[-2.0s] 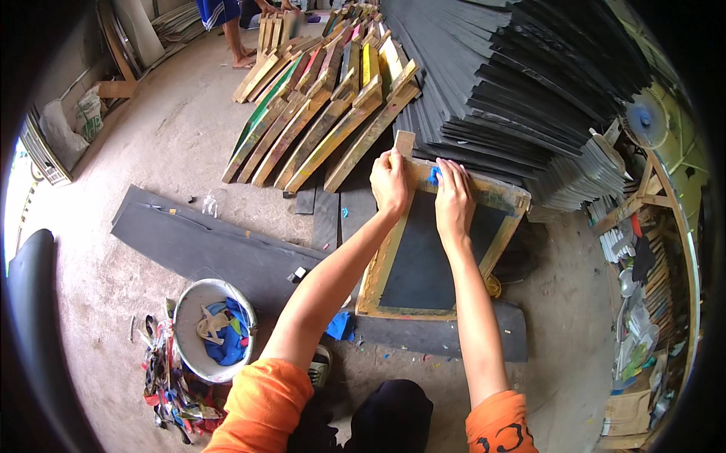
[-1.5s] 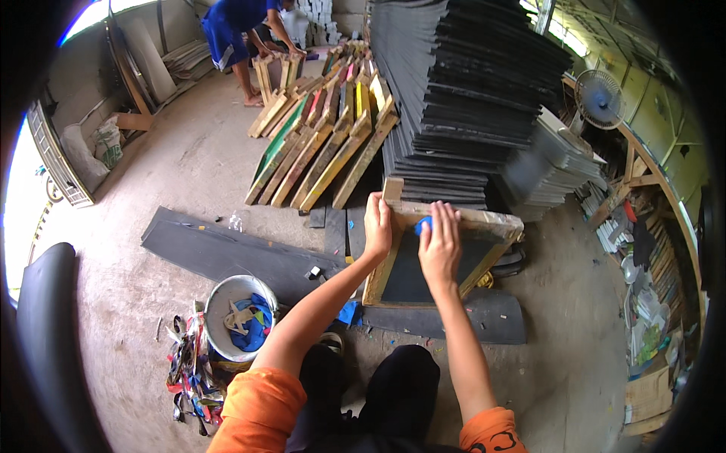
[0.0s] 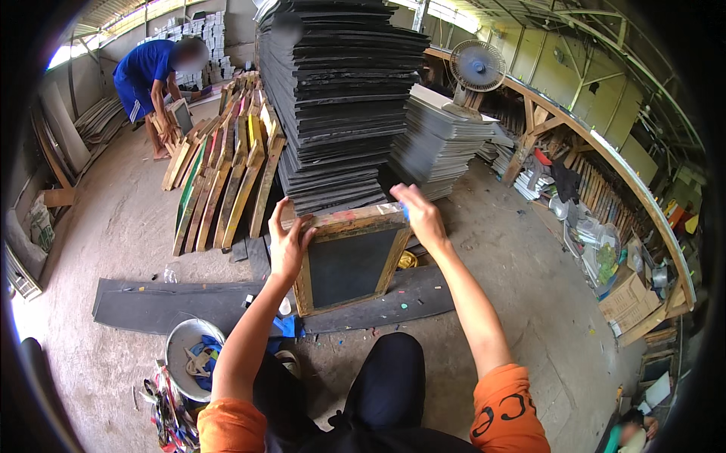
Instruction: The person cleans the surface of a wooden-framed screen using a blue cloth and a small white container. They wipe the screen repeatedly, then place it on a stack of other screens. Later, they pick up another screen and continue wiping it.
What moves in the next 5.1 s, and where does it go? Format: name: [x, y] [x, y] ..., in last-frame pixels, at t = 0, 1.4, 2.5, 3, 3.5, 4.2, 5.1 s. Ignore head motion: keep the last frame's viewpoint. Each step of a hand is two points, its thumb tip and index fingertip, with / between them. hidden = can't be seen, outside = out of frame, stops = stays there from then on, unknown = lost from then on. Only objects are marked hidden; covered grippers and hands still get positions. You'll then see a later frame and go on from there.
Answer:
wooden-framed dark mesh screen: [349, 260] [348, 249] [330, 229] [334, 230] [333, 233] stops
blue wiping cloth: [405, 212] hidden hidden hidden hidden hidden [322, 206]
left hand: [314, 231]/[310, 216] [311, 215]/[305, 205] [292, 186]/[284, 186] [289, 187]/[283, 182] [279, 225]/[263, 214] [288, 237]/[274, 223] [288, 239]/[276, 225]
right hand: [412, 203]/[401, 189] [380, 209]/[411, 209] [365, 272]/[384, 264] [374, 238]/[382, 235] [351, 259]/[374, 252] [326, 292]/[334, 272] [306, 242]/[320, 215]

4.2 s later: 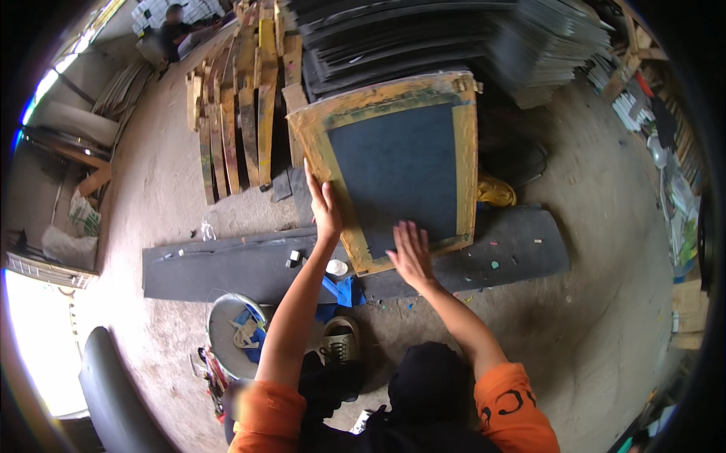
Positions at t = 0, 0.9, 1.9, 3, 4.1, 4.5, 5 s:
wooden-framed dark mesh screen: [395, 176] [387, 176] [389, 178] [388, 193] [389, 177] stops
blue wiping cloth: hidden [370, 129] [427, 189] [399, 241] [411, 251] [391, 253] [399, 251]
right hand: [387, 245]/[397, 218] [351, 185]/[367, 143] [389, 226]/[421, 198] [407, 248]/[402, 242] [414, 256]/[414, 249] [395, 256]/[394, 252] [404, 251]/[404, 249]

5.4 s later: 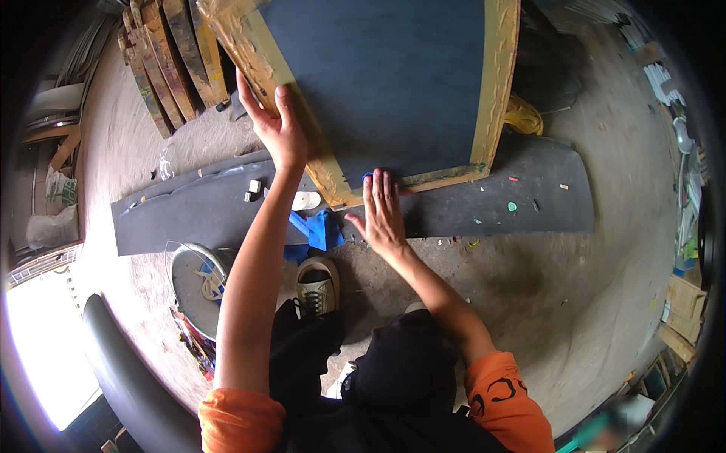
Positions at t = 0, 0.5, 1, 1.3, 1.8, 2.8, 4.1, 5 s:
wooden-framed dark mesh screen: [380, 79] [385, 76] [381, 70] [386, 62] [383, 62] [339, 69] outside hidden
blue wiping cloth: [370, 177] [416, 169] [448, 166] [472, 39] [436, 66] [372, 124] [377, 217] [377, 217]
left hand: [280, 86]/[236, 74] [274, 89]/[229, 78] [272, 90]/[229, 79] [272, 91]/[234, 77] [272, 91]/[242, 77] [270, 94]/[275, 80] [141, 132]/[202, 86] [52, 323]/[47, 265]
right hand: [348, 211]/[372, 172] [372, 172]/[420, 160] [395, 165]/[443, 157] [394, 53]/[466, 51] [456, 42]/[518, 58] [372, 168]/[343, 134] [651, 242]/[672, 209] [656, 152]/[647, 73]

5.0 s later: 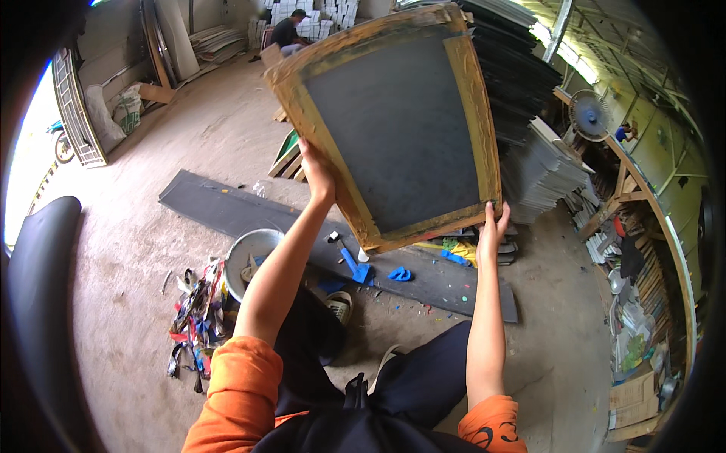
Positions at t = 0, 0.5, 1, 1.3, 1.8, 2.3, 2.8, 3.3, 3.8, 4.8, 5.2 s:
wooden-framed dark mesh screen: [395, 134] [363, 172] [377, 172] [406, 163] [460, 188] [429, 197] stops
blue wiping cloth: [400, 274] [400, 274] [400, 274] [400, 274] [400, 274] [400, 274] [400, 274] [395, 273] [391, 231] [396, 240] [420, 223]
small white plastic bottle: [364, 255] [364, 255] [364, 255] [364, 255] [364, 255] [364, 255] [364, 255] [363, 252] [373, 231] [386, 233] [391, 233]
left hand: [295, 141]/[315, 136] [278, 148]/[291, 157] [290, 155]/[304, 162] [313, 142]/[331, 147] [403, 163]/[392, 162] [383, 187]/[374, 185] [382, 203]/[380, 179] [362, 266]/[361, 244] [379, 241]/[376, 227] [390, 242]/[385, 231] [398, 241]/[394, 225]
right hand: [492, 201]/[500, 195] [447, 211]/[439, 214] [461, 215]/[455, 215] [465, 219]/[466, 215] [479, 241]/[482, 238] [446, 254]/[447, 253] [426, 257]/[433, 254] [396, 280]/[402, 277] [398, 238]/[399, 237] [401, 234]/[396, 237] [427, 228]/[424, 229]

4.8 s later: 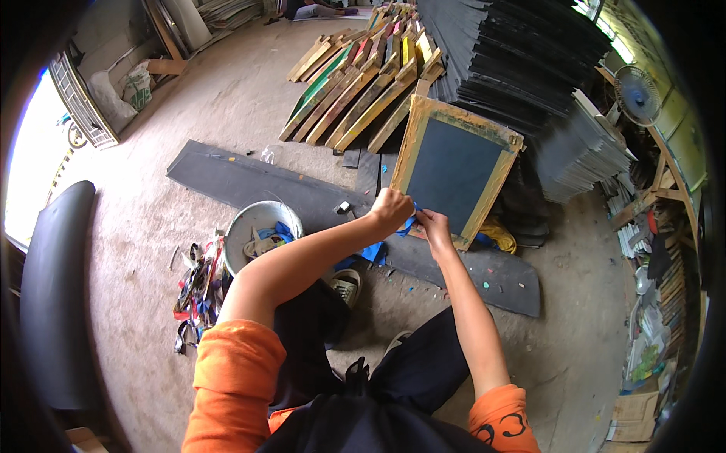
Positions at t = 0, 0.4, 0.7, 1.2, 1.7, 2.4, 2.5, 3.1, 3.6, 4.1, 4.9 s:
blue wiping cloth: [407, 223] [438, 206] [450, 227] [440, 221] [427, 214] [435, 216] [451, 194] [469, 190] [475, 182] [486, 132] [457, 205]
small white plastic bottle: [401, 208] [407, 209] [405, 236] stops
left hand: [405, 221]/[399, 207] [414, 219]/[411, 200] [406, 246]/[411, 232] [382, 224]/[382, 217] [383, 215]/[383, 206] [383, 218]/[385, 204] [382, 219]/[384, 202] [378, 213]/[384, 189] [377, 213]/[384, 192] [377, 217]/[384, 195] [381, 216]/[388, 197]
right hand: [418, 211]/[412, 214] [449, 206]/[446, 207] [459, 238]/[459, 240] [416, 247]/[428, 231] [422, 243]/[421, 225] [430, 245]/[425, 226] [441, 229]/[445, 210] [437, 211]/[466, 202] [444, 196]/[477, 195] [453, 136]/[489, 131] [438, 232]/[452, 212]

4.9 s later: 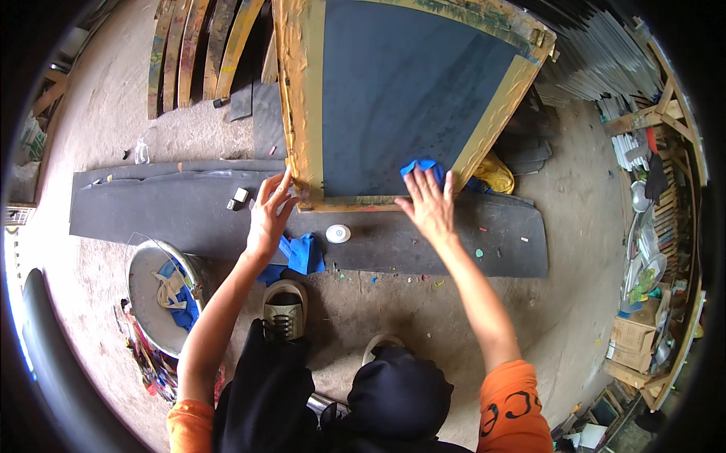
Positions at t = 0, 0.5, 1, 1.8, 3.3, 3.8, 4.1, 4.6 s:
wooden-framed dark mesh screen: [408, 100] [408, 100] [408, 100] [408, 100] [415, 89] [410, 103] [423, 78] hidden
blue wiping cloth: [423, 172] [346, 184] [311, 162] [391, 189] [357, 135] [391, 235] [399, 245] [399, 245]
left hand: [293, 200]/[293, 169] [294, 203]/[293, 170] [292, 203]/[293, 170] [284, 208]/[290, 179] [303, 123]/[301, 111] [296, 116]/[306, 133] [246, 118]/[267, 130] unknown
right hand: [395, 195]/[412, 160] [351, 212]/[331, 187] [328, 183]/[305, 161] [399, 200]/[380, 190] [355, 168]/[346, 137] [397, 264]/[383, 241] [443, 261]/[439, 238] [677, 292]/[690, 232]

